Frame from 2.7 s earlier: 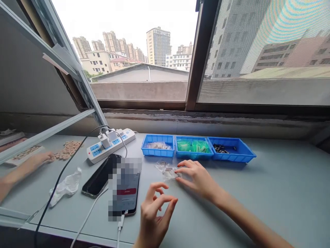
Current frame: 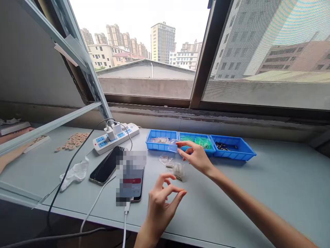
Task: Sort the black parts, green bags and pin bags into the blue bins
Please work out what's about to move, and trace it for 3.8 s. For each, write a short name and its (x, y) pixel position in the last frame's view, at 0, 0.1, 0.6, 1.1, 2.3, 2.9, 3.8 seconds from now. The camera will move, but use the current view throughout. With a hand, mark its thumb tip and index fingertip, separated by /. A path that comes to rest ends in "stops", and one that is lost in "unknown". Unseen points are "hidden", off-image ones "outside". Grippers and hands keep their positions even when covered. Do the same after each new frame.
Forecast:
small clear bag of metal pins: (173, 146) (174, 138) hidden hidden hidden hidden hidden
small clear bag of metal pins: (178, 175) (178, 175) (184, 170) (189, 166) (188, 165) (198, 150) (175, 136)
left hand: (182, 189)/(183, 195) (182, 189)/(182, 196) (179, 187)/(184, 188) (176, 181)/(176, 173) (177, 182)/(181, 184) (185, 190)/(182, 200) (179, 189)/(179, 200)
right hand: (177, 149)/(175, 146) (174, 143)/(172, 139) (178, 173)/(180, 165) (186, 163)/(187, 166) (190, 169)/(188, 155) (200, 150)/(203, 148) (176, 141)/(172, 139)

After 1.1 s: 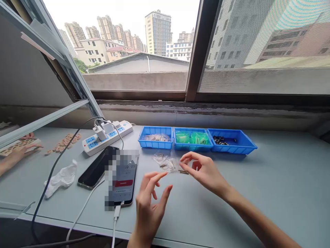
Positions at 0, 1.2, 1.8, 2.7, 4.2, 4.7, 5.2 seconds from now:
small clear bag of metal pins: (180, 167) (177, 170) (190, 150) (165, 134) hidden hidden hidden
small clear bag of metal pins: hidden hidden (173, 167) (173, 167) (172, 166) (178, 161) (171, 183)
left hand: (167, 184)/(167, 175) (169, 186)/(173, 187) (177, 195)/(175, 204) (171, 194)/(171, 204) (174, 192)/(176, 199) (171, 188)/(171, 198) (165, 185)/(167, 186)
right hand: (179, 163)/(180, 165) (182, 171)/(181, 154) (193, 149)/(198, 145) (169, 139)/(165, 137) (177, 168)/(178, 165) (178, 158)/(178, 156) (169, 188)/(171, 189)

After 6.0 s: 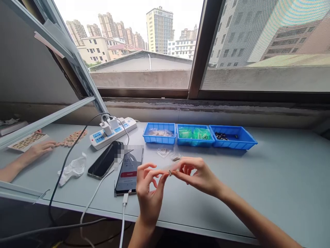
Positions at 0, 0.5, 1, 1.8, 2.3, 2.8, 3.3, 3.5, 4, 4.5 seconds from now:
small clear bag of metal pins: (171, 170) (180, 146) (162, 138) hidden hidden hidden hidden hidden hidden hidden
small clear bag of metal pins: (176, 158) (176, 158) (176, 158) (183, 162) (176, 161) (173, 174) (181, 173) (174, 169) (180, 149) (169, 146)
left hand: (164, 173)/(166, 175) (169, 177)/(175, 177) (184, 189)/(177, 193) (182, 184)/(179, 191) (170, 173)/(165, 162) (169, 173)/(170, 174) (171, 174)/(171, 173) (166, 171)/(168, 175) (172, 177)/(175, 177) (171, 187)/(172, 195)
right hand: (171, 173)/(171, 177) (181, 145)/(182, 144) (164, 136)/(162, 129) (183, 167)/(180, 152) (176, 164)/(176, 164) (179, 169)/(179, 178) (188, 168)/(180, 177) (176, 172)/(173, 160) (186, 152)/(180, 154) (173, 159)/(168, 147)

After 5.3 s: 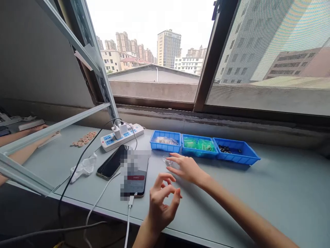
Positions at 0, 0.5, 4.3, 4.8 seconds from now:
small clear bag of metal pins: (169, 162) (185, 172) hidden hidden
left hand: (176, 187)/(179, 199) (178, 188)/(184, 199) (186, 181)/(179, 192) unknown
right hand: (168, 167)/(165, 161) (185, 177)/(181, 165) (214, 178)/(225, 185) (207, 176)/(213, 181)

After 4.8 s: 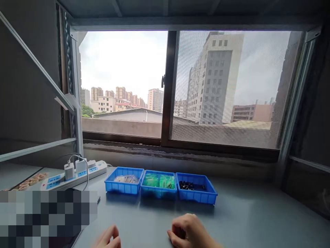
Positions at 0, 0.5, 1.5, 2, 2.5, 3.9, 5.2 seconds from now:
blue plastic bin: (195, 188) (195, 188) (195, 188) (195, 188) (198, 192) (208, 216) (182, 209)
bunch of small black parts: (187, 186) (187, 186) (187, 186) (187, 186) (187, 186) (199, 206) hidden
right hand: (170, 238)/(177, 247) (173, 239)/outside (175, 223)/(177, 232) (180, 215)/(181, 221) (199, 195)/(200, 201) (225, 218)/(233, 226) (199, 229)/(191, 194)

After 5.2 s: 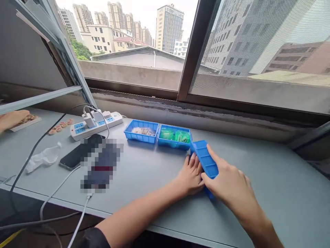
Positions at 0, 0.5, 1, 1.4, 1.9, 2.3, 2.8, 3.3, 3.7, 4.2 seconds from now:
blue plastic bin: (205, 165) (219, 160) (224, 146) (224, 144) (217, 140) stops
blue plastic bin: (175, 137) (175, 137) (175, 137) (175, 137) (175, 137) (175, 136) (175, 135) (196, 141) (198, 150) (195, 153)
bunch of green bags: (175, 136) (175, 136) (175, 136) (175, 136) (175, 136) (177, 134) (176, 133) (198, 142) (201, 152) (196, 159)
left hand: (208, 181)/(207, 160) (214, 178)/(205, 157) (228, 204)/(220, 187) (196, 152)/(196, 150) (182, 144)/(184, 139) (179, 145)/(180, 142) (178, 142)/(182, 143) (194, 149)/(198, 154) (213, 169)/(202, 159) (191, 147)/(192, 158)
right hand: (207, 170)/(204, 146) (222, 160)/(225, 141) (230, 144)/(227, 143) (210, 150)/(208, 147) (225, 149)/(217, 147) (225, 149)/(216, 147) (222, 151)/(216, 148) (228, 144)/(216, 137) (208, 157)/(213, 145) (201, 172)/(206, 153)

